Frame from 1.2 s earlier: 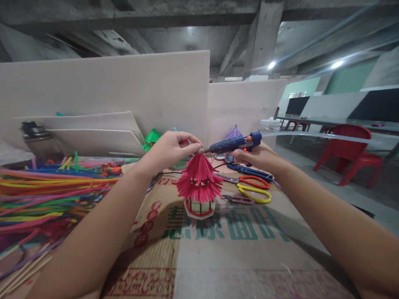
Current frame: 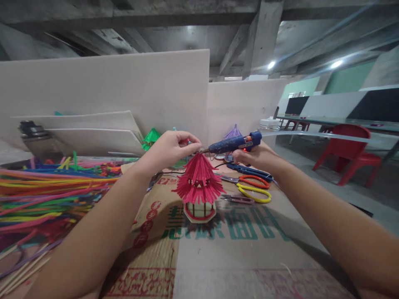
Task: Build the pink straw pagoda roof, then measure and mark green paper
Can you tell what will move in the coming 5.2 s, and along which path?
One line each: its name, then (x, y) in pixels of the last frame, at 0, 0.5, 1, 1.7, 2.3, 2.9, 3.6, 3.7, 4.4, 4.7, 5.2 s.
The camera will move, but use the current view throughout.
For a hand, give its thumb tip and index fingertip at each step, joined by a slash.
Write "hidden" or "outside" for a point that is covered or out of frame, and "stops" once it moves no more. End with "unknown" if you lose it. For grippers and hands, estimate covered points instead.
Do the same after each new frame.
pink straw pagoda: (199, 188) (196, 181) (197, 180) (208, 186) stops
blue hot glue gun: (237, 144) (235, 139) (215, 152) (219, 156) (225, 165) (225, 165) (225, 165) (225, 165) hidden hidden hidden
short pink straw piece: hidden hidden hidden hidden (210, 140) (212, 143) (214, 146) (214, 147) (210, 151) stops
left hand: (201, 146)/(198, 150) (192, 140)/(190, 144) (195, 141)/(193, 143) (191, 134)/(194, 129) (207, 142)/(212, 122) (219, 151)/(219, 139) (211, 148)/(211, 150) (212, 149)/(210, 151) (207, 147)/(208, 148) (208, 149)/(211, 147) (208, 151)/(211, 150)
right hand: (228, 153)/(236, 160) (228, 146)/(228, 158) (211, 158)/(211, 156) unknown

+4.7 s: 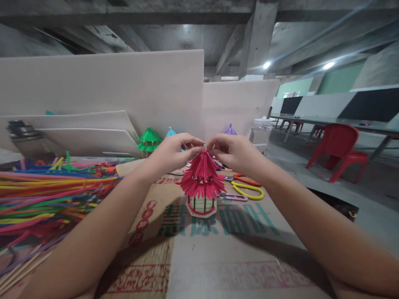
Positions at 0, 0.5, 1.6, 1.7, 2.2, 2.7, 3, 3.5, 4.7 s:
left hand: (202, 148)/(205, 147) (202, 150)/(204, 149) (208, 153)/(208, 151) (206, 152)/(207, 150) (201, 152)/(208, 149) (207, 154)/(207, 153) (207, 154)/(205, 155) (204, 149)/(199, 152) (201, 149)/(198, 152)
right hand: (214, 153)/(208, 154) (215, 153)/(208, 154) (209, 151)/(206, 151) (209, 151)/(207, 151) (209, 153)/(205, 154) (207, 153)/(206, 156) (205, 152)/(206, 158) (206, 151)/(205, 156) (203, 154)/(198, 151)

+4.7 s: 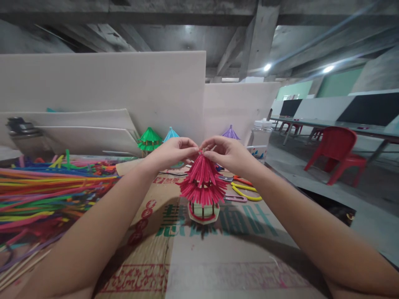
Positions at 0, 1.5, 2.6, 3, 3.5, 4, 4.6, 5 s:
left hand: (202, 150)/(199, 152) (206, 155)/(204, 157) (212, 158)/(204, 162) (209, 159)/(206, 156) (202, 149)/(202, 146) (198, 144)/(187, 148) (207, 158)/(202, 161) (205, 157)/(202, 159)
right hand: (204, 155)/(199, 151) (210, 152)/(205, 157) (207, 153)/(208, 158) (208, 156)/(210, 158) (207, 157)/(210, 160) (207, 156)/(210, 160) (206, 158)/(209, 161) (206, 156)/(208, 158)

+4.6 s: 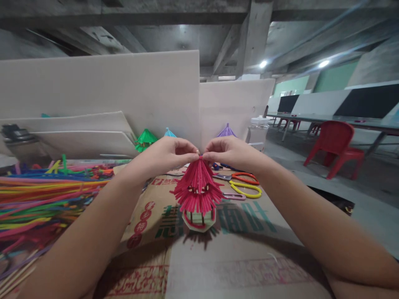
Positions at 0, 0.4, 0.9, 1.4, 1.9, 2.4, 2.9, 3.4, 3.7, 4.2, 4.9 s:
left hand: (203, 158)/(198, 161) (201, 157)/(198, 159) (202, 157)/(203, 152) (201, 156)/(194, 161) (194, 155)/(187, 159) (193, 158)/(191, 163) (197, 156)/(191, 160) (199, 155)/(190, 155) (198, 156)/(189, 159) (196, 152)/(190, 154) (202, 157)/(202, 158)
right hand: (202, 158)/(205, 160) (202, 156)/(204, 157) (198, 156)/(200, 155) (201, 159)/(200, 159) (193, 156)/(193, 157) (196, 158)/(196, 158) (196, 159)/(196, 159) (196, 154)/(196, 160) (196, 154)/(200, 157) (197, 155)/(198, 158) (197, 153)/(205, 156)

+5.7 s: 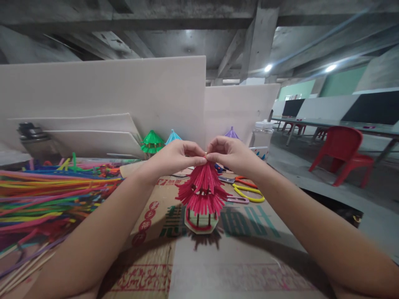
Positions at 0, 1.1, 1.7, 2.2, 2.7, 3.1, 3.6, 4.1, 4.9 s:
blue hot glue gun: hidden hidden hidden hidden hidden (219, 165) (219, 165) (219, 165) (211, 161)
short pink straw piece: hidden hidden (127, 221) (137, 193) (158, 181) (178, 169) (209, 152) (212, 163) (246, 210)
left hand: (208, 161)/(206, 162) (97, 200)/(110, 202) (121, 228)/(120, 231) (132, 194)/(140, 196) (220, 147)/(221, 151) (213, 146)/(210, 154) (206, 159)/(206, 163) (204, 159)/(203, 161) (194, 155)/(193, 158)

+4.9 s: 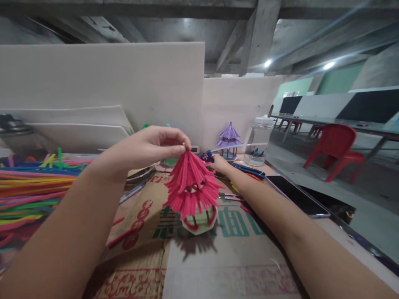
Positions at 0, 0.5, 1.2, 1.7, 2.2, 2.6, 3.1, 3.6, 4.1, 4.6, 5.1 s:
pink straw pagoda: (193, 191) (184, 188) (187, 187) (187, 187) (187, 187) (187, 187) (187, 187) (190, 192) (186, 190) (188, 187) (187, 187)
blue hot glue gun: (208, 158) (216, 132) (226, 137) (223, 142) (223, 143) (224, 143) (224, 143) (211, 149) (217, 133) (222, 140) (221, 142)
left hand: (190, 152)/(189, 155) (184, 153)/(185, 154) (189, 145)/(190, 148) (189, 146)/(190, 148) (189, 146)/(190, 148) (190, 146)/(190, 149) (189, 145)/(189, 148) (192, 147)/(191, 151) (185, 144)/(187, 148) stops
right hand: (206, 163)/(207, 160) (209, 142)/(208, 143) (224, 146)/(221, 156) (217, 153)/(227, 162) (215, 156)/(219, 155) (216, 156)/(218, 155) (217, 153)/(225, 159) (208, 157)/(212, 157) (212, 139)/(210, 145) (225, 145)/(217, 158) (220, 148)/(223, 161)

